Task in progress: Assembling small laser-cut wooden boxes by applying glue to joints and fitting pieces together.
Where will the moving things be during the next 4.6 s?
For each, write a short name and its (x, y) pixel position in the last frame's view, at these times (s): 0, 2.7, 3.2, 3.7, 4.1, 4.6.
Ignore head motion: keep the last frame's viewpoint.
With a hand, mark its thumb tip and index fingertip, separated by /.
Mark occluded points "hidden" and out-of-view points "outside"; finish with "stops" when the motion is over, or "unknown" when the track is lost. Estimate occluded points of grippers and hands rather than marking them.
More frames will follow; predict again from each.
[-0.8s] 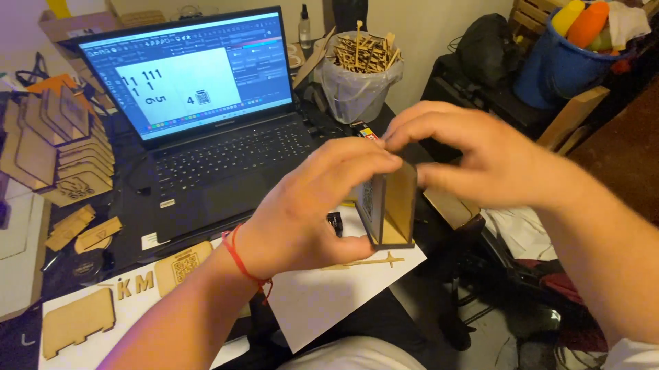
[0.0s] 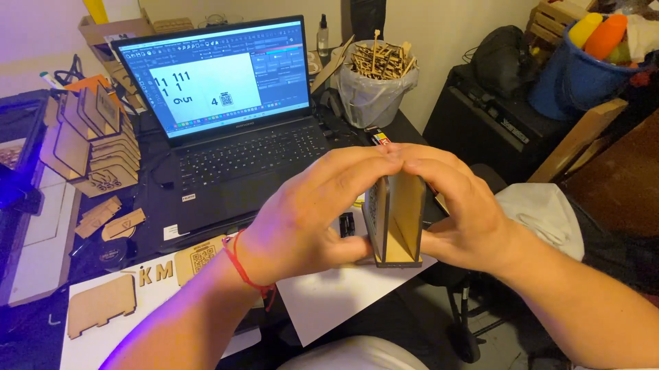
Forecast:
assembled wooden holder: (397, 218) hidden hidden hidden (468, 205) (468, 205)
assembled wooden holder: hidden (93, 146) (90, 148) (69, 159) (284, 247) (378, 255)
left hand: (379, 228)/(398, 163) (52, 147)/(51, 152) (54, 164)/(57, 171) (30, 170)/(32, 196) (216, 250)/(217, 255) (347, 253)/(356, 210)

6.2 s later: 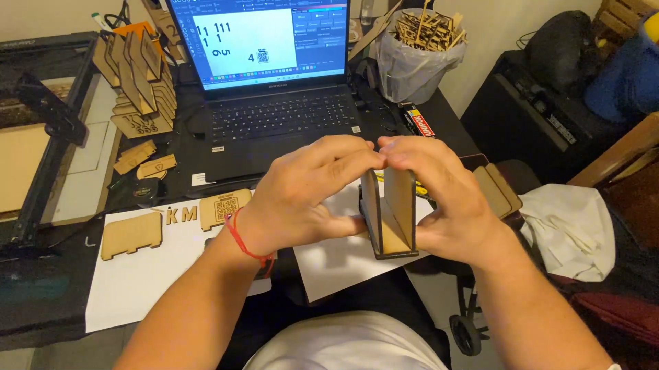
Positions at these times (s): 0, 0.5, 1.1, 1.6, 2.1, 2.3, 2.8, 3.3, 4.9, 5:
assembled wooden holder: (495, 190) (495, 190) (495, 190) (491, 187) (484, 145) (458, 126) stops
assembled wooden holder: (390, 211) (399, 204) (474, 93) (454, 111) (442, 111) stops
black power tool battery: (239, 254) (239, 254) (239, 254) (239, 254) (239, 254) (239, 254) (239, 254) (239, 254) (447, 86) (473, 76)
left hand: (378, 209)/(382, 163) (382, 213)/(397, 152) (460, 89)/(478, 80) (443, 107)/(445, 110) (445, 90)/(448, 88) (390, 118)/(394, 108) unknown
right hand: (373, 229)/(392, 160) (383, 225)/(408, 151) (538, 160)/(563, 111) (494, 197)/(500, 200) (502, 142)/(504, 142) (475, 120)/(473, 117) (467, 120)/(468, 117) (430, 162)/(434, 158) (428, 114)/(458, 69) (459, 95)/(495, 54)

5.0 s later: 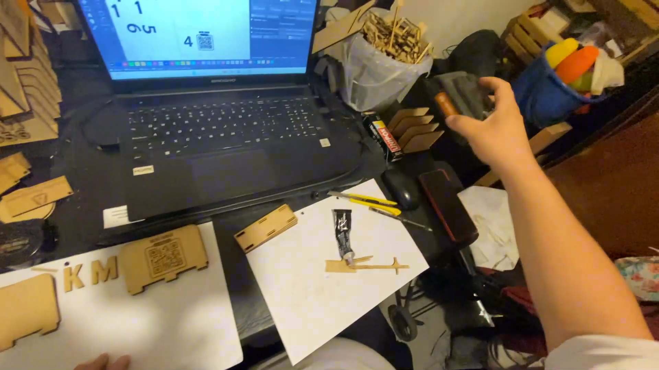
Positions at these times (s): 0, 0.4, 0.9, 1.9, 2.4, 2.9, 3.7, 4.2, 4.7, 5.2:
assembled wooden holder: (410, 120) (410, 120) (410, 120) (410, 120) (410, 120) (410, 120) (402, 120) (397, 123) stops
black power tool battery: (460, 99) (434, 99) (506, 126) (431, 101) (427, 104) (425, 107) (423, 110) (427, 115) stops
right hand: (450, 119)/(484, 81) (424, 114)/(452, 87) (498, 133)/(529, 115) (429, 112)/(446, 86) (421, 116)/(438, 91) (421, 114)/(436, 93) (426, 105)/(438, 91) (481, 119)/(480, 105) (419, 257)/(413, 248) (361, 351)/(357, 343)

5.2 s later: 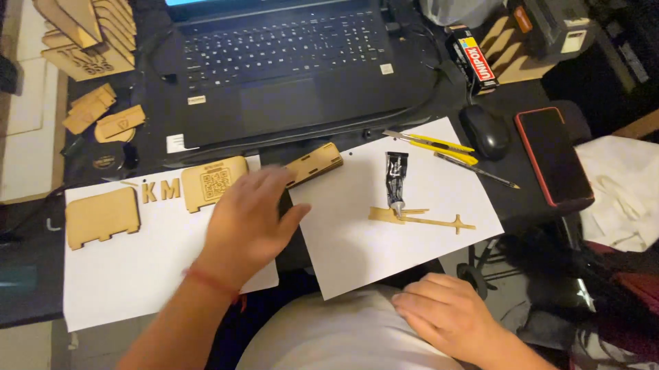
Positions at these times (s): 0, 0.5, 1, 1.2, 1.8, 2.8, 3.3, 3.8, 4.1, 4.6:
black glue tube: (395, 180) (395, 180) (395, 180) (395, 180) (395, 180) (390, 181) (410, 180) (400, 181) stops
slotted wooden base plate: hidden hidden hidden hidden hidden (335, 190) (337, 196) (302, 185) stops
slotted wooden base plate: hidden hidden hidden hidden hidden hidden hidden (322, 189) (313, 198) (338, 215)
left hand: (305, 206)/(289, 187) (300, 172)/(300, 161) (303, 171)/(307, 150) (303, 170)/(300, 151) (298, 169)/(293, 163) (318, 202)/(322, 191) (322, 205)/(328, 197) (294, 199)/(309, 181) (278, 213)/(299, 190) (304, 225)/(325, 206)
right hand: (396, 306)/(393, 297) (388, 298)/(378, 275) (438, 214)/(419, 196) (428, 212)/(413, 195) (424, 207)/(408, 194) (404, 186)/(390, 178) (423, 190)/(420, 174) (362, 206)/(360, 188) (352, 190)/(351, 175) (450, 201)/(442, 180)

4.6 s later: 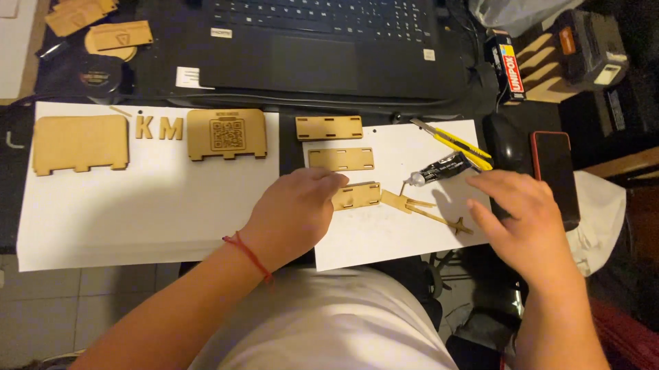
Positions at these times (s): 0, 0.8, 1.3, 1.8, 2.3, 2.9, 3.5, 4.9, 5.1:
black glue tube: (443, 169) (443, 169) (443, 169) (443, 169) (443, 169) (443, 169) (443, 169) (458, 156) (454, 193)
slotted wooden base plate: (341, 159) (341, 159) (345, 162) (378, 192) (422, 188) (460, 174) (342, 154) stops
thin wooden scrap stick: (424, 212) (406, 199) (414, 199) hidden hidden (439, 225) stops
left hand: (319, 200)/(344, 185) (330, 212)/(336, 202) (318, 170)/(309, 168) (334, 213)/(333, 213) (377, 198)/(372, 214) (406, 197)/(415, 151) (317, 176)/(310, 146) (380, 203)/(381, 175) (438, 212)/(430, 178)
right hand: (471, 203)/(469, 182) (398, 225)/(396, 211) (401, 237)/(398, 210) (416, 218)/(441, 165) (448, 207)/(470, 164) (484, 190)/(522, 146) (465, 161)/(449, 143) (459, 178)/(447, 168) (453, 209)/(435, 212)

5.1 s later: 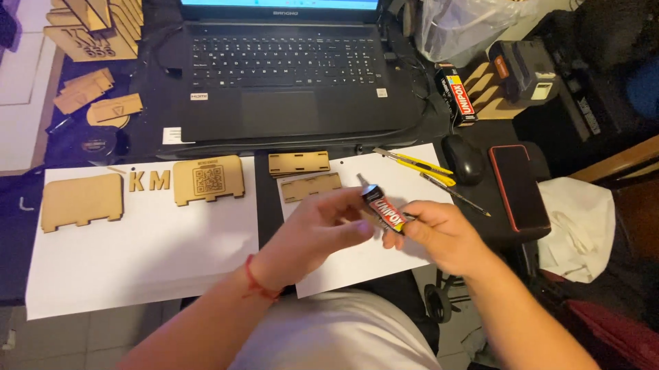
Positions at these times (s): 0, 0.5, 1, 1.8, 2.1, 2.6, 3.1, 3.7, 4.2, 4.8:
black glue tube: (385, 210) (379, 214) (388, 255) (338, 221) (322, 227) (315, 225) (316, 226) (320, 227) (325, 226) (332, 224)
left hand: (376, 227)/(378, 199) (390, 220)/(376, 212) (381, 272)/(388, 249) (293, 243)/(292, 224) (291, 244)/(289, 223) (287, 245)/(285, 225) (285, 244)/(281, 228) (282, 242)/(282, 229) stops
right hand: (404, 224)/(391, 229) (388, 225)/(374, 234) (405, 242)/(390, 258) (348, 221)/(365, 237) (334, 227)/(350, 239) (325, 224)/(342, 237) (327, 227)/(347, 236) (329, 227)/(351, 237) (334, 225)/(356, 235) (341, 224)/(362, 234)

